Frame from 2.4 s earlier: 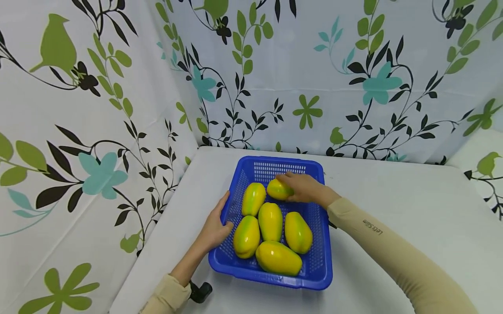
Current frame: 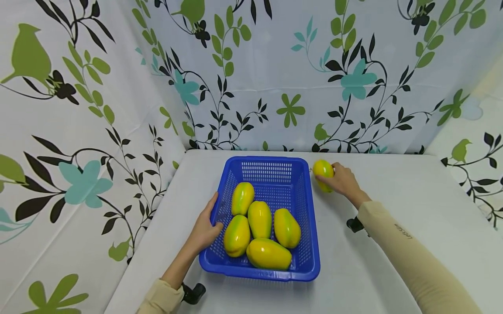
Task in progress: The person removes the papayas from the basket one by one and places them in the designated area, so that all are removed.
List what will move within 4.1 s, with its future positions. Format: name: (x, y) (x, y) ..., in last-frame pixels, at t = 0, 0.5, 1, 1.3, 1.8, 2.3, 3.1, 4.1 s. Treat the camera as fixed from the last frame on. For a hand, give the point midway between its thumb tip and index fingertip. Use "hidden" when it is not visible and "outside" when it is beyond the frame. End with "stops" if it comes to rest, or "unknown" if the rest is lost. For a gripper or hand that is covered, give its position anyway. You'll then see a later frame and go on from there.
yellow-green papaya: (287, 228) (287, 228) (287, 228) (287, 228) (287, 228) (285, 228) (285, 226) (313, 191)
right hand: (320, 172) (323, 173) (319, 170) (298, 178) (276, 212) (270, 231) (272, 229) (301, 193)

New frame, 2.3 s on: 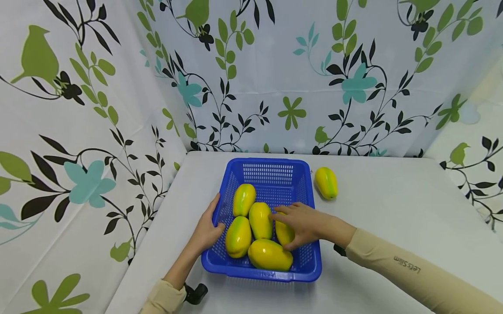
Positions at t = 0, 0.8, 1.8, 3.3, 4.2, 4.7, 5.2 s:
yellow-green papaya: (287, 229) (287, 227) (316, 193) (327, 213) stops
right hand: (271, 232) (273, 230) (303, 195) (315, 215) (315, 205) (295, 210) (276, 230)

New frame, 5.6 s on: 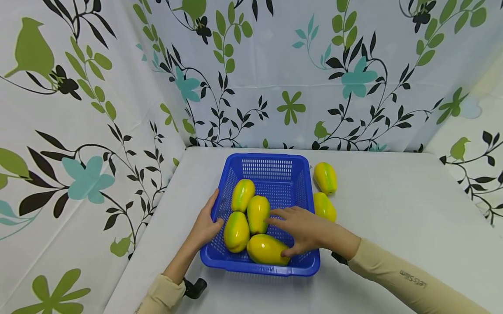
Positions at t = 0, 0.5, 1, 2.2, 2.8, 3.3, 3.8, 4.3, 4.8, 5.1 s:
yellow-green papaya: (269, 249) (269, 249) (269, 249) (275, 235) (290, 221) (301, 215) (312, 214) (327, 218) (338, 223) (341, 229)
right hand: (268, 237) (263, 245) (262, 247) (269, 233) (282, 220) (294, 213) (306, 213) (320, 217) (332, 221) (334, 227)

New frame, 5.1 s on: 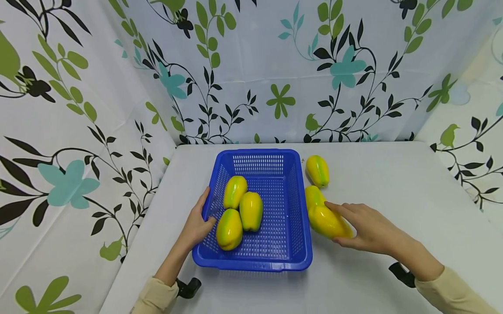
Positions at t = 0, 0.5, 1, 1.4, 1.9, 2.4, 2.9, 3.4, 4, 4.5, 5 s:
yellow-green papaya: (331, 223) (328, 230) (326, 236) (327, 238) (326, 243) stops
right hand: (325, 221) (322, 230) (319, 235) (318, 235) (319, 230) (310, 209) (282, 199) (259, 210) (250, 214) (246, 212) (243, 214)

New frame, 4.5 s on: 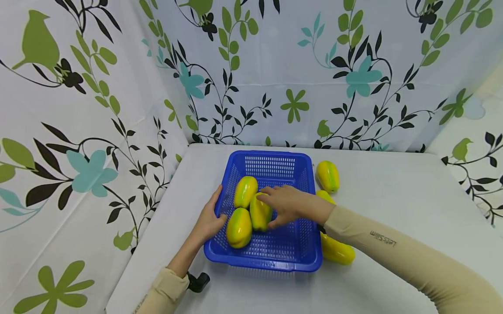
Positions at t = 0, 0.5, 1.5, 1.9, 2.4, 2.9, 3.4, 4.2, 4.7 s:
yellow-green papaya: (261, 212) (261, 211) (264, 204) (271, 194) (285, 189) (295, 187) (303, 184) (324, 179) (332, 179)
right hand: (257, 212) (254, 214) (256, 206) (261, 196) (276, 192) (287, 188) (295, 185) (316, 179) (325, 179)

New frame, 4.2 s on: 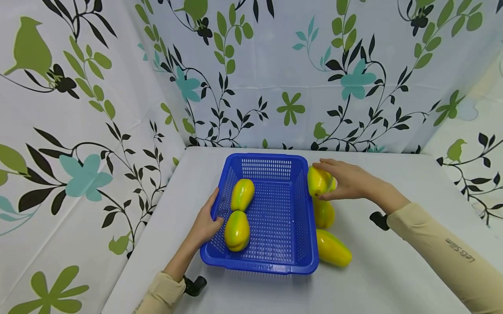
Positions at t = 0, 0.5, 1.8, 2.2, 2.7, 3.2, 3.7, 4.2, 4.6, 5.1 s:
yellow-green papaya: (320, 181) (328, 181) (341, 184) (343, 185) (344, 188) (343, 191) (343, 191) (341, 199) stops
right hand: (312, 181) (321, 182) (331, 184) (333, 185) (333, 188) (334, 191) (333, 190) (330, 187) (323, 183) (309, 182)

